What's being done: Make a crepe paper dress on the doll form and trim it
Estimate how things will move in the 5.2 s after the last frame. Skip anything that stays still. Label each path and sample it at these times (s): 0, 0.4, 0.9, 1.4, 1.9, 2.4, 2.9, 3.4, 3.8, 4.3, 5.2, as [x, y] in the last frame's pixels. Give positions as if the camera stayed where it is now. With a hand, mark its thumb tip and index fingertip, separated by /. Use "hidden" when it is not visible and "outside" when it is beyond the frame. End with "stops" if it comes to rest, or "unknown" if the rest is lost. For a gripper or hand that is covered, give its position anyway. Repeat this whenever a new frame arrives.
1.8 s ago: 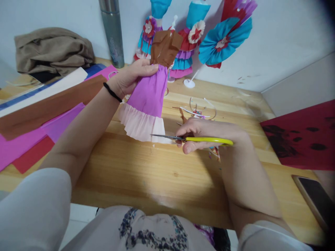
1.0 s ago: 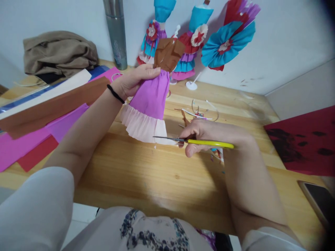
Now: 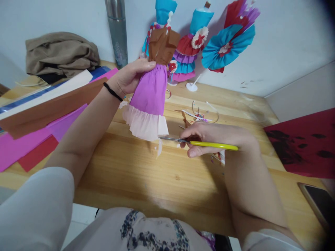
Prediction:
yellow-handled scissors: [196, 143] [199, 141] [203, 141] [196, 141] [195, 140] [194, 140] [194, 140] [194, 140] [195, 139] [194, 139] [197, 143]
left hand: [157, 66]/[166, 64] [158, 64]/[165, 63] [155, 60]/[165, 60] [159, 65]/[165, 64] [162, 67]/[168, 68] [163, 67]/[168, 70] [163, 66]/[167, 72] [163, 66]/[166, 74] [163, 66]/[168, 73] [164, 65]/[168, 73] [157, 59]/[168, 62]
right hand: [184, 159]/[190, 152] [186, 156]/[192, 149] [189, 156]/[193, 148] [183, 155]/[185, 148] [181, 153]/[186, 149] [181, 153]/[187, 149] [182, 155]/[188, 149] [182, 154]/[187, 149] [183, 154]/[191, 149] [182, 153]/[194, 149] [181, 154]/[196, 146]

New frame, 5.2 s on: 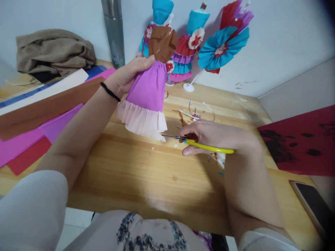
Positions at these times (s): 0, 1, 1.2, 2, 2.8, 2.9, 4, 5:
doll form in brown, purple and pink paper dress: [150, 84] [153, 86] [155, 87] [156, 90] stops
left hand: [154, 59]/[164, 62] [158, 60]/[163, 67] [161, 62]/[161, 70] [165, 66]/[167, 74] [165, 66]/[167, 75] [165, 66]/[167, 75] [165, 62]/[167, 72] [168, 62]/[171, 74]
right hand: [178, 155]/[193, 146] [182, 152]/[188, 147] [180, 152]/[182, 145] [178, 153]/[190, 147] [179, 152]/[186, 148] [179, 152]/[187, 148] [180, 155]/[185, 147] [182, 154]/[184, 146]

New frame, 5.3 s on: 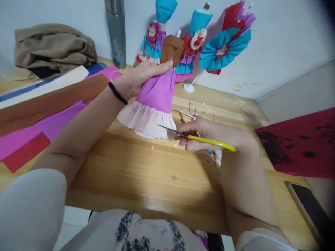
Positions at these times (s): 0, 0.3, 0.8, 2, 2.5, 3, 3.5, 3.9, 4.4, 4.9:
doll form in brown, purple and pink paper dress: [158, 89] [158, 87] [158, 87] [158, 86] [157, 86] [156, 86] [156, 85] [155, 81] [151, 71] [148, 72]
yellow-handled scissors: [194, 137] [195, 137] [194, 138] [200, 137] [201, 136] [201, 137] [203, 137] [206, 138] [207, 142] [202, 136]
left hand: [172, 62]/[174, 73] [171, 58]/[172, 73] [171, 58]/[171, 68] [165, 57]/[170, 64] [164, 56]/[171, 66] [160, 57]/[170, 63] [161, 56]/[171, 62] [158, 52]/[169, 55] [150, 38]/[159, 39] [155, 35]/[156, 42]
right hand: [183, 152]/[185, 146] [182, 151]/[189, 146] [184, 152]/[185, 147] [189, 153]/[184, 147] [190, 150]/[182, 144] [191, 150]/[180, 142] [194, 153]/[184, 145] [197, 156]/[187, 146] [201, 169]/[190, 149] [189, 149]/[187, 133]

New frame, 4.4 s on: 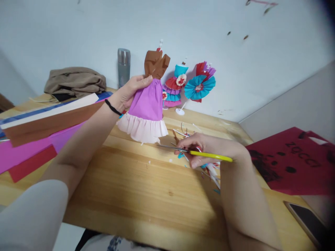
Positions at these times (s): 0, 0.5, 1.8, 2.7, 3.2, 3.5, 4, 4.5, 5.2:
doll form in brown, purple and pink paper dress: [149, 99] [147, 100] [139, 123] [143, 125] [147, 129] [148, 129] [148, 132] [150, 133] [151, 133]
yellow-handled scissors: [194, 153] [189, 146] [196, 168] [184, 172] [181, 175] [182, 176] [181, 177] [181, 178] [177, 182]
left hand: [149, 80]/[154, 81] [152, 79]/[153, 83] [146, 102]/[148, 110] [150, 103]/[154, 112] [155, 108]/[157, 118] [157, 108]/[158, 119] [159, 111]/[159, 120] [161, 114]/[162, 121] [163, 113]/[166, 121]
right hand: [190, 174]/[182, 160] [179, 157]/[178, 145] [190, 187]/[174, 163] [175, 187]/[175, 172] [170, 187]/[173, 175] [172, 189]/[172, 177] [171, 189]/[172, 179] [171, 191]/[172, 180] [170, 197]/[170, 185]

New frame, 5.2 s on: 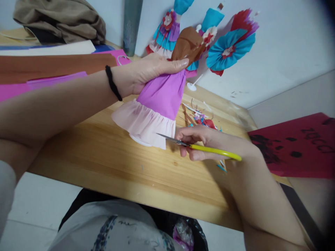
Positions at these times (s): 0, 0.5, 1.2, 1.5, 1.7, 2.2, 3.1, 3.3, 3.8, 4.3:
left hand: [189, 61]/[192, 70] [185, 61]/[189, 69] [185, 61]/[191, 66] [184, 62]/[190, 66] [184, 61]/[190, 67] [181, 61]/[180, 74] [182, 60]/[182, 75] [185, 60]/[185, 74] [188, 60]/[191, 70] [185, 58]/[183, 69]
right hand: [189, 161]/[181, 152] [184, 158]/[184, 151] [184, 160]/[184, 150] [186, 161]/[185, 149] [187, 161]/[184, 148] [188, 160]/[187, 147] [191, 165]/[186, 150] [194, 166]/[186, 151] [189, 162]/[183, 153] [193, 165]/[182, 151]

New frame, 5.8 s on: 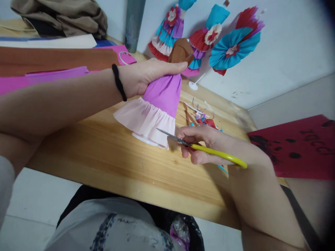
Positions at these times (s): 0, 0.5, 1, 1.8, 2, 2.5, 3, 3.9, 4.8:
doll form in brown, purple and pink paper dress: [164, 93] [163, 94] [163, 94] [162, 94] [162, 94] [162, 94] [164, 87] [168, 69] [167, 83]
right hand: [199, 167]/[182, 153] [198, 170]/[186, 153] [197, 164]/[185, 152] [193, 169]/[183, 151] [191, 167]/[185, 151] [193, 166]/[185, 152] [193, 172]/[186, 152] [189, 161]/[186, 146] [185, 162]/[176, 147]

